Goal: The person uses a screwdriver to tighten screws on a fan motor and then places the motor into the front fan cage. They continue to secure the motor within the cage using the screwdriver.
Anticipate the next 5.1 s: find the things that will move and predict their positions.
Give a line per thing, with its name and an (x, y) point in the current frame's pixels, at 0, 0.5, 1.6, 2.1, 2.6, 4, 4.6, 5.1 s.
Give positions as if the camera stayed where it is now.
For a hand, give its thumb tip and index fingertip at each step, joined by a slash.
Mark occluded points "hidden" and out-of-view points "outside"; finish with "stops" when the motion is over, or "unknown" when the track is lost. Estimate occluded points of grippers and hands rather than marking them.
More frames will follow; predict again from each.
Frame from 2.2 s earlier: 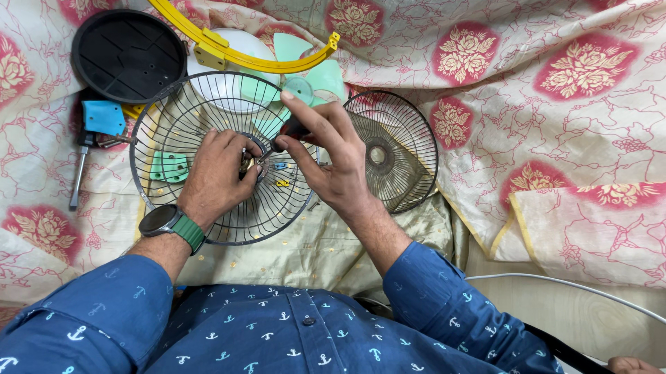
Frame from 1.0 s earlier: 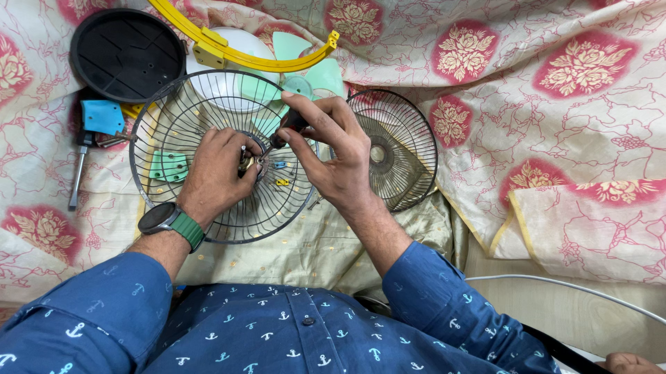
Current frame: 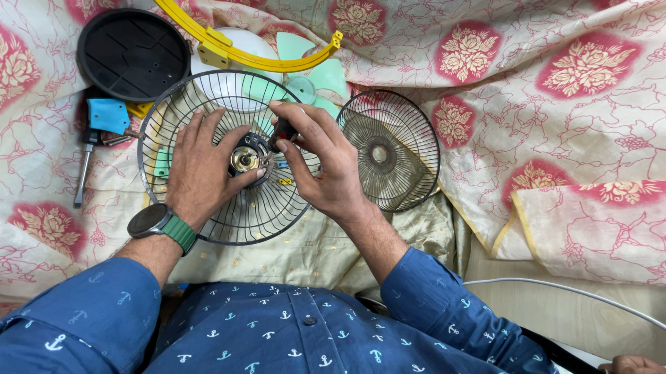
black and red handled screwdriver: (280, 135) (283, 133) (274, 132) (279, 125) (282, 121) (280, 127) (274, 132) (290, 127)
right hand: (281, 144)/(275, 102) (281, 139)/(283, 96) (280, 145)/(270, 102) (285, 141)/(278, 93) (282, 136)/(280, 87) (280, 143)/(278, 99) (271, 150)/(271, 106) (297, 134)/(304, 89)

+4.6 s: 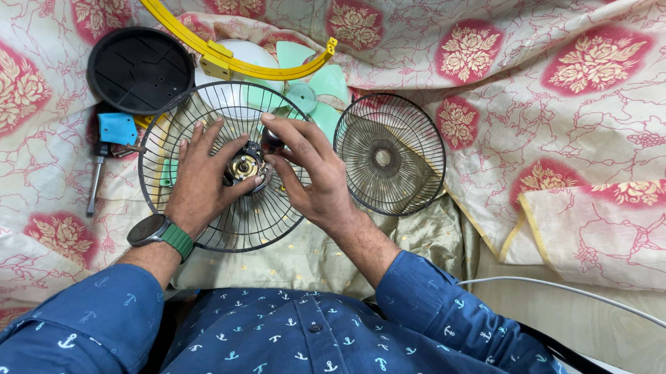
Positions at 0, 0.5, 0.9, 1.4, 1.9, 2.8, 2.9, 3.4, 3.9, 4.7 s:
black and red handled screwdriver: (272, 142) (287, 137) (281, 134) (274, 133) (285, 143) (286, 146) (286, 147) (279, 145) (290, 141) (289, 142)
right hand: (270, 160)/(267, 117) (294, 144)/(299, 100) (276, 145)/(281, 101) (273, 146)/(272, 100) (287, 156)/(287, 114) (285, 158)/(287, 120) (286, 157)/(290, 122) (284, 160)/(280, 120) (285, 154)/(295, 115) (289, 155)/(293, 119)

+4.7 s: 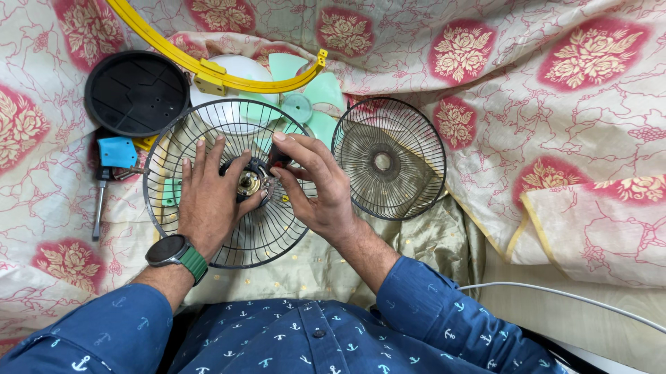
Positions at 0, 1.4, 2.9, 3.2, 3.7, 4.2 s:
right hand: (278, 171)/(279, 136) (278, 164)/(282, 129) (270, 171)/(266, 146) (277, 165)/(278, 135) (275, 164)/(274, 129) (271, 164)/(272, 129)

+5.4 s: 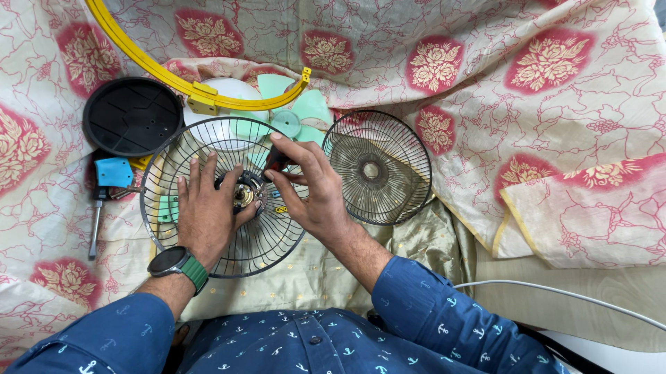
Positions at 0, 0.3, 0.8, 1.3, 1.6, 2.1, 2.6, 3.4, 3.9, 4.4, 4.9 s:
black and red handled screwdriver: (274, 164) (278, 163) (286, 165) (288, 164) (331, 150) (357, 174) (367, 195) (348, 203) (341, 205) (327, 219) (313, 211)
left hand: (256, 207)/(238, 166) (256, 207)/(238, 167) (259, 204)/(240, 167) (257, 206)/(240, 169) (255, 205)/(242, 178) (252, 199)/(244, 194) (254, 196)/(243, 194) (256, 202)/(239, 202) (236, 205)/(229, 197) (230, 205)/(224, 197) (215, 211)/(190, 180)
right hand: (272, 175)/(276, 136) (273, 172)/(282, 132) (283, 168)/(300, 132) (282, 165)/(301, 128) (353, 139)/(379, 116) (377, 153)/(381, 139) (365, 154)/(367, 157) (326, 194)/(324, 190) (321, 195)/(319, 187) (311, 212)/(304, 193) (308, 215)/(305, 196)

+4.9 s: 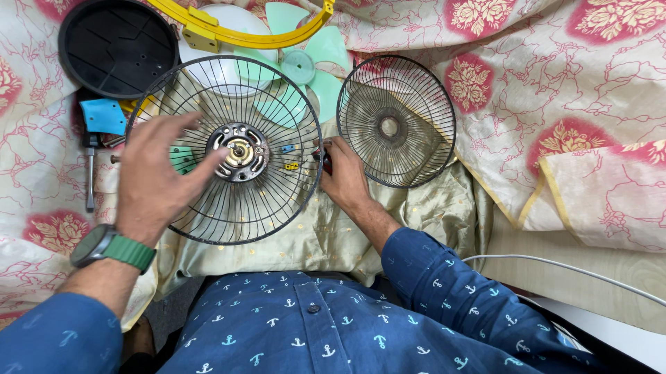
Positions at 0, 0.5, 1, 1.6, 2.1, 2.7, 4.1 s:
black and red handled screwdriver: (327, 164) (324, 170) (340, 167) (349, 171) (333, 173) (368, 167) (351, 180)
left hand: (222, 154)/(195, 118) (170, 152)/(119, 128) (157, 161)/(122, 141) (126, 143)/(113, 131) (109, 147)/(119, 134) (134, 146)/(131, 138) (141, 164)/(178, 162)
right hand: (321, 168)/(319, 147) (320, 177)/(311, 149) (327, 165)/(332, 155) (342, 170)/(341, 163) (325, 176)/(328, 167) (347, 142)/(347, 140) (321, 153)/(325, 157)

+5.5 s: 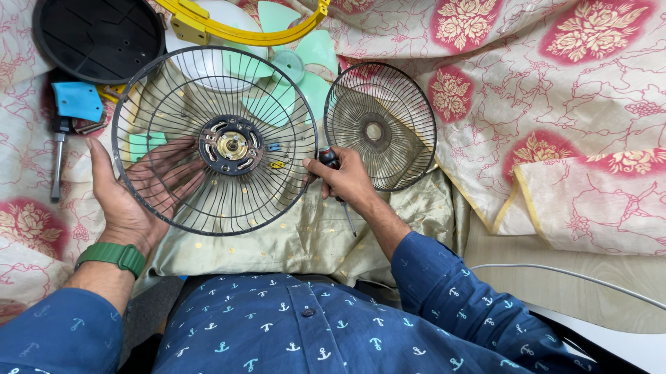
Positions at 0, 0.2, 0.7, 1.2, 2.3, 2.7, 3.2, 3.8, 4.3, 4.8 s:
black and red handled screwdriver: (336, 185) (335, 186) (335, 178) (339, 174) (342, 168) (344, 167) (347, 163) (336, 165) stops
long thin metal screw: hidden hidden hidden hidden (63, 123) (25, 121) (96, 84) (178, 123) (177, 128) (185, 129)
left hand: (82, 139)/(187, 142) (82, 140)/(187, 142) (123, 129)/(122, 121) (168, 122)/(169, 107) (89, 116)/(81, 104) (63, 103)/(42, 93) (121, 86)/(97, 66) (194, 131)/(194, 113) (192, 137)/(193, 118) (197, 137)/(196, 117)
right hand: (305, 163)/(312, 170) (304, 164)/(312, 171) (304, 160)/(312, 169) (305, 154)/(314, 163) (310, 138)/(317, 148) (309, 134)/(319, 134) (311, 135)/(324, 123) (304, 142)/(313, 123) stops

